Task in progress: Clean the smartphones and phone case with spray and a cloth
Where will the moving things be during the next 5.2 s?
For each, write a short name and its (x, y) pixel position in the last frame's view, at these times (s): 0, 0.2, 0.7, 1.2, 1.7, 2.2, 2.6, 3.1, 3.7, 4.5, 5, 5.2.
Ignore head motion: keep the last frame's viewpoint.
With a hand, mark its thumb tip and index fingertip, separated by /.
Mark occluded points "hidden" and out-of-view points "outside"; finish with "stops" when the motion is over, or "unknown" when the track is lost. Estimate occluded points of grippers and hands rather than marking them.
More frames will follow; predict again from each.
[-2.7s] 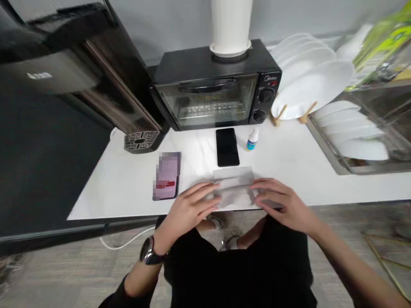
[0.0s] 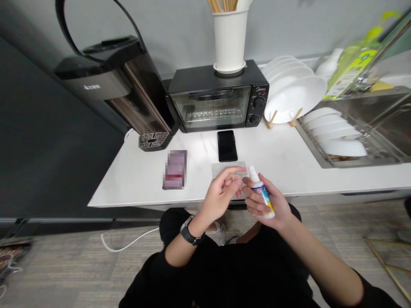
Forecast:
small white and blue spray bottle: (261, 193) (293, 178) (319, 162) (307, 177) (265, 195) (313, 183) (252, 177) (245, 175) (250, 161) (257, 168) (244, 167) (245, 168)
left hand: (241, 179)/(245, 173) (218, 172)/(217, 180) (213, 171)/(211, 179) (214, 173)/(213, 180) (214, 173)/(213, 180) (214, 173)/(213, 180) (214, 174)/(213, 180) (212, 172)/(211, 179) stops
right hand: (256, 175)/(251, 189) (290, 158)/(282, 170) (307, 144)/(293, 161) (312, 156)/(303, 171) (265, 184)/(254, 183) (305, 176)/(288, 155) (245, 182)/(236, 167) (240, 177)/(230, 171) (247, 156)/(240, 163) (245, 160)/(253, 176) (230, 168)/(239, 171) (232, 168)/(241, 173)

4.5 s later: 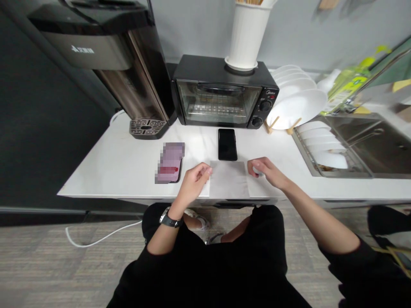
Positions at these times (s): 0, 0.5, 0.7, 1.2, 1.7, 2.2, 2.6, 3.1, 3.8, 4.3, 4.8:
small white and blue spray bottle: (258, 170) (241, 168) (241, 169) (241, 169) (245, 168) (246, 168) (263, 151) (251, 164) (249, 168) (244, 170) (257, 196)
left hand: (212, 169)/(210, 176) (211, 169)/(210, 176) (211, 169)/(210, 176) (211, 169)/(210, 176) (211, 169)/(210, 176) (211, 169)/(210, 176) (211, 169)/(210, 176) (211, 169)/(210, 176) (211, 170)/(209, 176) (211, 168)/(207, 177) (253, 202)/(239, 201)
right hand: (251, 161)/(254, 178) (230, 168)/(237, 171) (232, 168)/(239, 173) (232, 169)/(241, 172) (236, 167)/(243, 173) (236, 167)/(244, 175) (267, 139)/(261, 160) (240, 163)/(245, 167) (240, 167)/(242, 167) (235, 168)/(237, 166) (243, 201)/(248, 194)

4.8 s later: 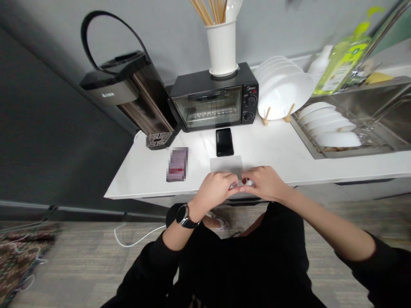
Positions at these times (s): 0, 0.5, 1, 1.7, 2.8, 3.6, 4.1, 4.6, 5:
small white and blue spray bottle: (248, 182) (259, 172) (255, 123) stops
black smartphone: (224, 142) (224, 142) (224, 142) (225, 140) (222, 192) (230, 182) (241, 178) (234, 152) (230, 138)
translucent black-edged phone case: hidden hidden hidden hidden (223, 193) (231, 182) (242, 178) (257, 161) (255, 164)
left hand: (244, 187)/(234, 188) (258, 185)/(245, 175) (214, 193)/(215, 188) (235, 150)/(219, 138) (212, 204)/(214, 182) (223, 199)/(218, 169) (238, 198)/(233, 165) unknown
right hand: (235, 188)/(245, 183) (256, 162)/(254, 176) (244, 124)/(252, 120) (246, 172)/(243, 164) (229, 168)/(230, 186) (250, 170)/(239, 172) (260, 168)/(251, 165) (275, 149)/(269, 143) (271, 151)/(266, 145)

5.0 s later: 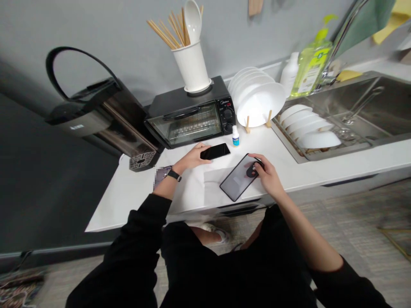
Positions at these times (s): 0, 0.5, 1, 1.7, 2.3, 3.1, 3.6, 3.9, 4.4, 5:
grey cleaning cloth: (217, 187) (217, 187) (231, 179) (212, 185) (212, 185) (236, 174) (232, 173) (212, 185) stops
translucent black-edged phone case: (241, 177) (232, 177) (203, 187) (225, 180) (227, 179) (220, 182) (220, 183) (226, 177) stops
left hand: (214, 163)/(214, 148) (227, 197)/(216, 163) (202, 201)/(192, 181) (215, 198)/(205, 171) (214, 198)/(205, 171) (218, 197)/(203, 168) (218, 197)/(205, 168) (213, 196)/(205, 169) stops
right hand: (254, 163)/(249, 156) (241, 168)/(242, 156) (244, 167)/(247, 170) (208, 208)/(204, 194) (211, 208)/(206, 195) (231, 188)/(231, 175) (230, 191)/(229, 179) (202, 210)/(207, 193) (207, 202)/(211, 184) (205, 210)/(208, 189)

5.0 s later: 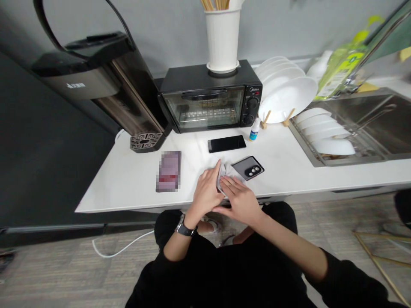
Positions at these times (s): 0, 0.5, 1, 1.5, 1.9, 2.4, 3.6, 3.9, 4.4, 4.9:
grey cleaning cloth: (227, 175) (233, 170) (230, 172) (235, 166) (249, 163) (249, 162) (231, 170) (240, 172) (240, 174) (235, 179)
left hand: (225, 188)/(221, 159) (229, 188)/(223, 159) (230, 188)/(223, 160) (230, 187)/(225, 159) (233, 187)/(224, 158) (233, 188)/(222, 157) (232, 187)/(223, 159) (235, 189)/(223, 158) (233, 189)/(224, 159) (231, 188)/(223, 158)
right hand: (217, 202)/(220, 181) (223, 193)/(226, 175) (221, 195)/(224, 177) (223, 190)/(228, 171) (242, 177)/(243, 164) (243, 176)/(243, 164) (224, 190)/(228, 172) (241, 187)/(237, 175) (240, 192)/(237, 177) (237, 194)/(236, 180)

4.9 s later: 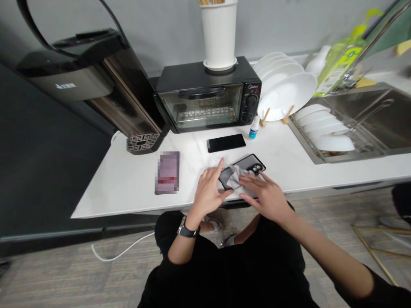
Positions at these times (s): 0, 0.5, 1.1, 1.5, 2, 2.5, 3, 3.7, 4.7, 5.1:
grey cleaning cloth: (236, 179) (231, 181) (232, 176) (228, 180) (227, 180) (226, 181) (226, 182) (247, 171) (232, 179) (226, 180)
right hand: (238, 195)/(236, 180) (232, 198)/(230, 181) (233, 191)/(232, 176) (222, 205)/(223, 185) (226, 204)/(226, 185) (226, 206)/(225, 187) (223, 208)/(222, 188) (250, 189)/(246, 175) (231, 206)/(230, 184) (222, 206)/(225, 182)

